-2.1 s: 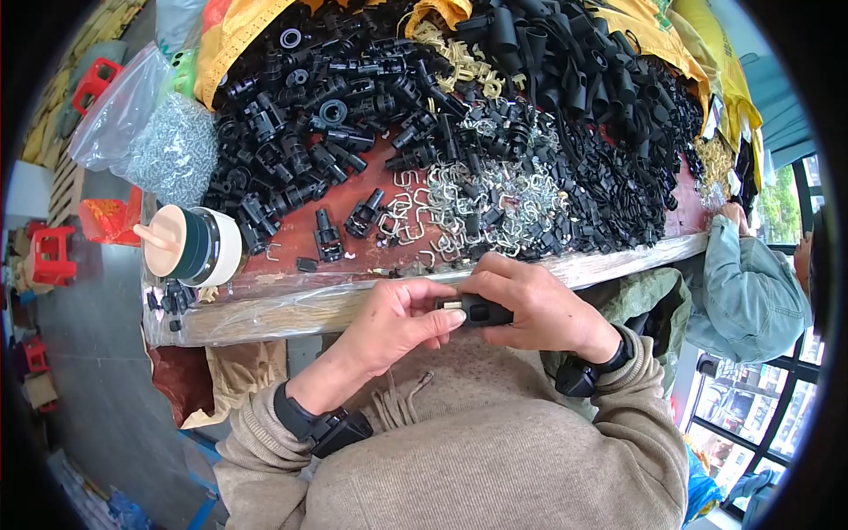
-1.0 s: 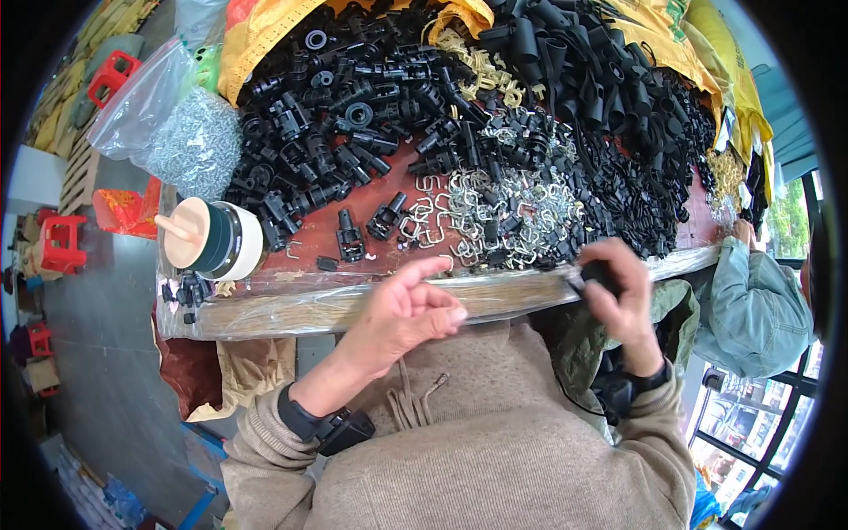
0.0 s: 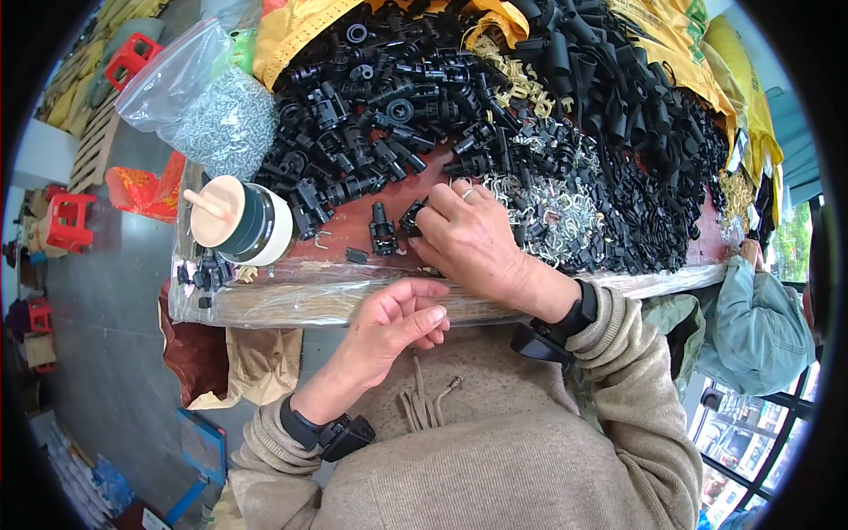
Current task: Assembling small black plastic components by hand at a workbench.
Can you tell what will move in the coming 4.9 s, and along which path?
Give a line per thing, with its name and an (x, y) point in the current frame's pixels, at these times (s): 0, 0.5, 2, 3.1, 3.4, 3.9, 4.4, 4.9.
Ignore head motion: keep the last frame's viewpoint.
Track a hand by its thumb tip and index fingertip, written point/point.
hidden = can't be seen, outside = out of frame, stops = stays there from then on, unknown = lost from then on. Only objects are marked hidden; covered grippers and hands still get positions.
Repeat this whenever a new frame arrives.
black plastic stemmed core: (413, 219) (410, 211) (471, 277) (476, 276) (478, 277) (479, 285) (478, 277) (482, 275)
left hand: (438, 309)/(444, 291) (440, 304)/(448, 287) (451, 279)/(468, 268) (458, 281)/(472, 276) (459, 282)/(476, 276) (460, 283)/(477, 289) (459, 271)/(477, 288) (463, 280)/(480, 284)
right hand: (422, 242)/(435, 231) (412, 237)/(429, 220) (545, 111)/(554, 106) (500, 277)/(491, 279) (494, 283)/(486, 281) (494, 277)/(495, 278) (492, 274)/(496, 271) (485, 278)/(494, 271)

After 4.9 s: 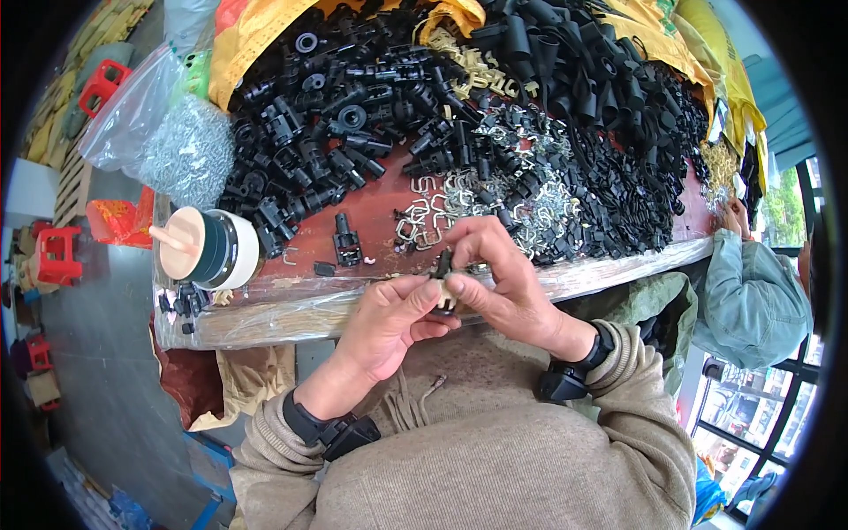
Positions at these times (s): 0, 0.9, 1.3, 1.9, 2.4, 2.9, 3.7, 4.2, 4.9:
black plastic stemmed core: (444, 280) (441, 285) (444, 279) (447, 276) (432, 297) (436, 285) (438, 287) (463, 316) (451, 314)
cream plastic latch: (445, 295) (440, 300) (443, 291) (442, 290) (437, 294) (432, 298) (435, 297) (459, 313) hidden
small black plastic button: hidden (550, 235) (517, 247) hidden hidden hidden hidden hidden hidden
black plastic handle sleeve: hidden hidden hidden hidden hidden hidden (583, 145) (502, 315) (486, 319)
left hand: (427, 285)/(447, 286) (433, 298)/(445, 287) (429, 285)/(443, 272) (433, 288)/(449, 275) (424, 285)/(446, 284) (420, 284)/(441, 285) (423, 288)/(436, 274) (463, 322)/(470, 300) (458, 309)/(466, 289)
right hand: (447, 282)/(458, 272) (548, 235)/(556, 225) (523, 253)/(514, 230) (462, 305)/(461, 292) (450, 304)/(447, 274) (556, 137)/(572, 105) (574, 159)/(579, 124) (503, 327)/(481, 293) (470, 344)/(456, 292)

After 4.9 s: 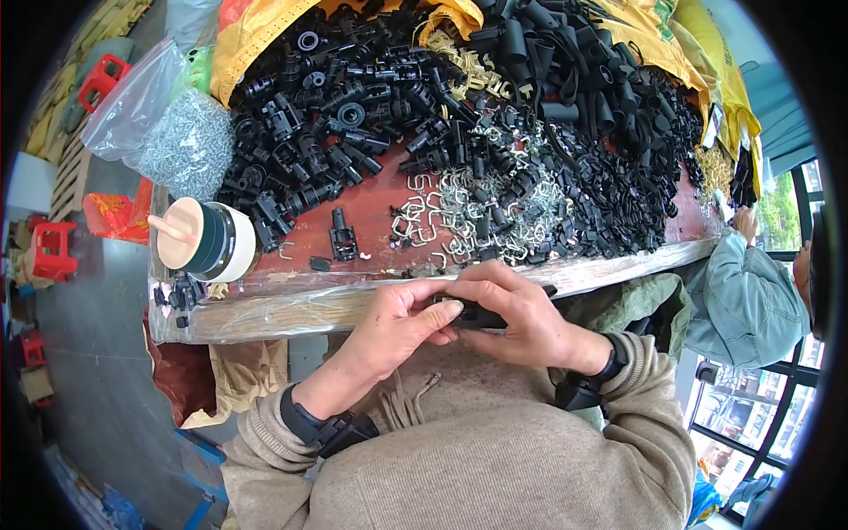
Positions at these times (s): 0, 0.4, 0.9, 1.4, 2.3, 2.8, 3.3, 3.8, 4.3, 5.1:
black plastic stemmed core: (343, 236) (343, 236) (343, 236) (343, 236) (337, 233) (366, 240) (388, 242) (391, 242) (411, 253) (407, 269)
black plastic handle sleeve: (482, 314) (483, 325) (488, 315) (607, 309) hidden hidden hidden hidden hidden hidden
cream plastic latch: hidden hidden hidden hidden hidden hidden hidden hidden (442, 259) (406, 281)
left hand: (455, 304)/(463, 285) (461, 324)/(445, 269) (466, 324)/(450, 267) (437, 335)/(433, 272) (312, 264)/(303, 232) (362, 265)/(368, 241) (380, 264)/(392, 246) (383, 262)/(395, 246) (402, 272)/(410, 248) (400, 280)/(417, 270)
right hand: (466, 339)/(453, 287) (492, 383)/(433, 300) (482, 350)/(460, 294) (594, 317)/(598, 291) (364, 262)/(367, 253) (388, 282)/(386, 263) (482, 113)/(482, 100) (507, 101)/(516, 97) (451, 246)/(451, 254) (479, 259)/(485, 246)

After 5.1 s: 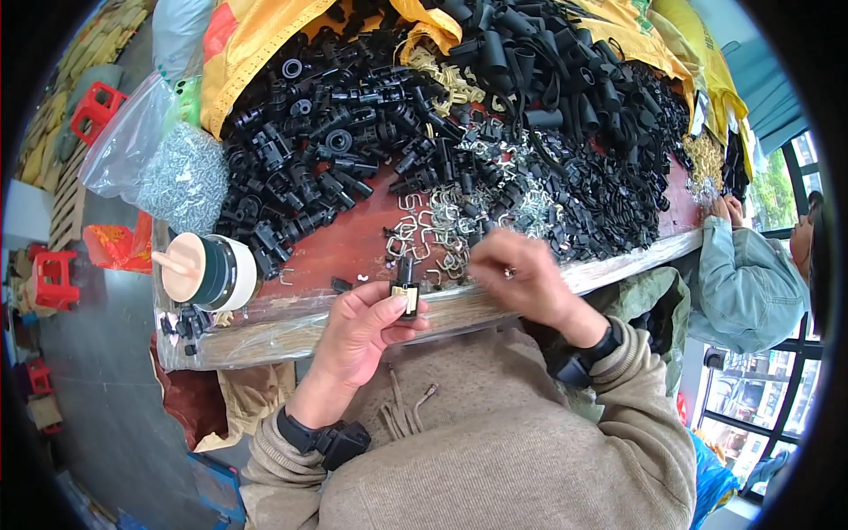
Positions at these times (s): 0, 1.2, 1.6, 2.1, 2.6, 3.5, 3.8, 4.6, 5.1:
black plastic stemmed core: (405, 289) (436, 287) (445, 285) (443, 280) (442, 286) (455, 310) (456, 319) (454, 299) (451, 293)
cream plastic latch: (405, 299) (437, 295) (436, 294) (435, 292) (433, 294) (439, 306) (441, 316) (449, 309) (451, 295)
small black plastic button: hidden (448, 287) hidden hidden hidden hidden hidden (450, 306) (443, 312)
black plastic handle sleeve: (543, 119) (543, 119) (543, 119) (543, 119) (554, 118) (526, 304) (491, 349) (471, 340) (460, 329)
left hand: (399, 299)/(415, 288) (431, 291)/(443, 279) (431, 296)/(450, 290) (426, 295)/(443, 288) (437, 296)/(442, 281) (442, 313)/(446, 297) (447, 322)/(441, 305) (430, 297)/(442, 292) (429, 289)/(441, 274)
right hand: (474, 273)/(480, 260) (453, 298)/(447, 270) (449, 309)/(443, 279) (545, 145)/(541, 123) (570, 127)/(564, 100) (525, 308)/(510, 290) (481, 335)/(465, 290) (463, 322)/(444, 272) (458, 321)/(448, 262)

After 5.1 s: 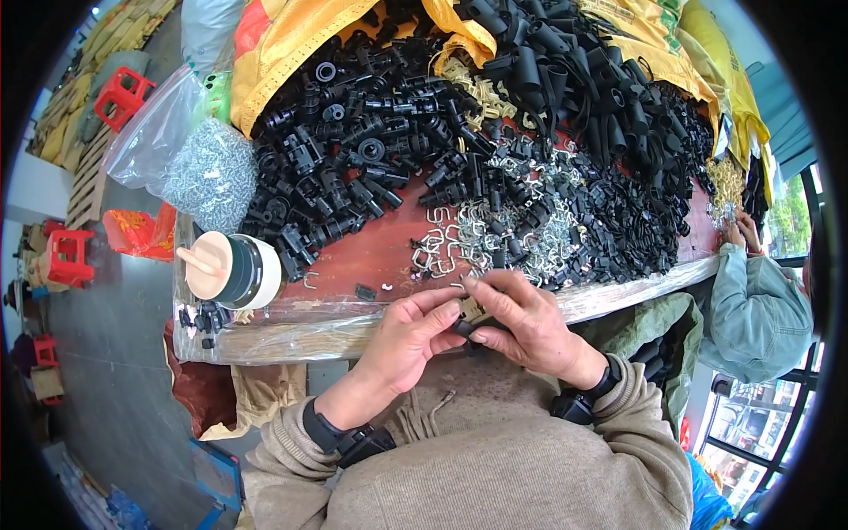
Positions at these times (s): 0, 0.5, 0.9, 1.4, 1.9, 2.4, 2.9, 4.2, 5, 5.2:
black plastic stemmed core: (473, 310) (460, 277) (452, 277) (464, 284) (468, 286) (467, 284) (465, 284) (457, 323) (460, 333) hidden
cream plastic latch: (472, 310) (456, 284) (449, 283) (464, 300) (464, 295) (464, 290) (461, 290) (450, 319) (464, 328) hidden
small black plastic button: (462, 326) (457, 305) (456, 306) (469, 292) hidden hidden hidden hidden hidden hidden
black plastic handle sleeve: (478, 344) (483, 324) (476, 325) (486, 326) (480, 329) (479, 323) (483, 321) (505, 321) (492, 338) (516, 362)
left hand: (451, 303)/(463, 289) (436, 286)/(448, 269) (435, 285)/(445, 266) (450, 298)/(456, 273) (450, 298)/(456, 277) (449, 295)/(457, 280) (459, 300)/(461, 266) (448, 323)/(455, 306) (468, 339)/(478, 318) (483, 344)/(488, 307)
right hand: (476, 336)/(471, 279) (474, 318)/(484, 290) (461, 321)/(468, 299) (477, 296)/(488, 289) (468, 307)/(473, 287) (468, 304)/(482, 290) (468, 294)/(483, 289) (494, 349)/(489, 299) (483, 361)/(475, 311) (504, 397)/(466, 327)

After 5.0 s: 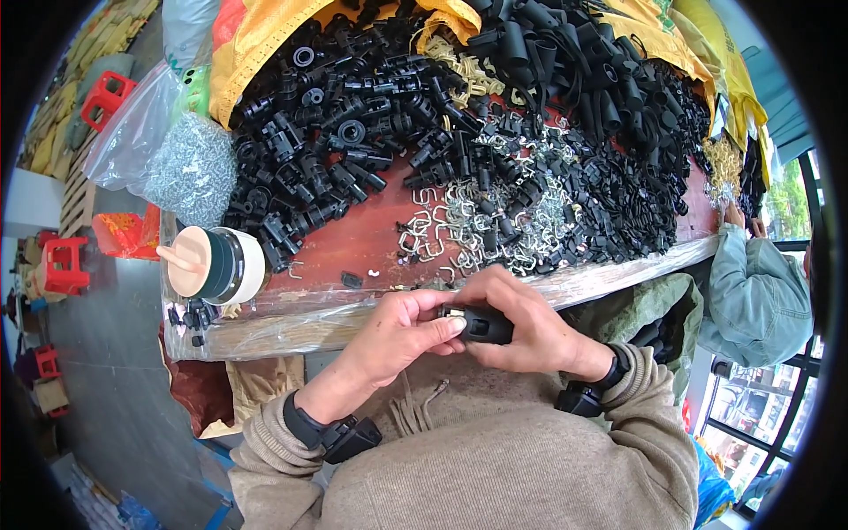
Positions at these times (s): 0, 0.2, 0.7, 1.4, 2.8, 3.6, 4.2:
black plastic handle sleeve: (484, 325) (507, 350) (644, 299) hidden hidden hidden hidden
black plastic stemmed core: hidden hidden hidden hidden (392, 256) (424, 266) (423, 264)
left hand: (460, 325)/(469, 302) (475, 330)/(479, 291) (461, 301)/(441, 244) (424, 194)/(418, 169) (390, 254)/(395, 234) (456, 270)/(454, 273) (446, 261)/(450, 276)
right hand: (476, 347)/(466, 296) (499, 385)/(455, 314) (635, 301)/(640, 287) (558, 271)/(556, 259) (479, 253)/(483, 247) (462, 277)/(465, 275) (469, 282)/(467, 268)

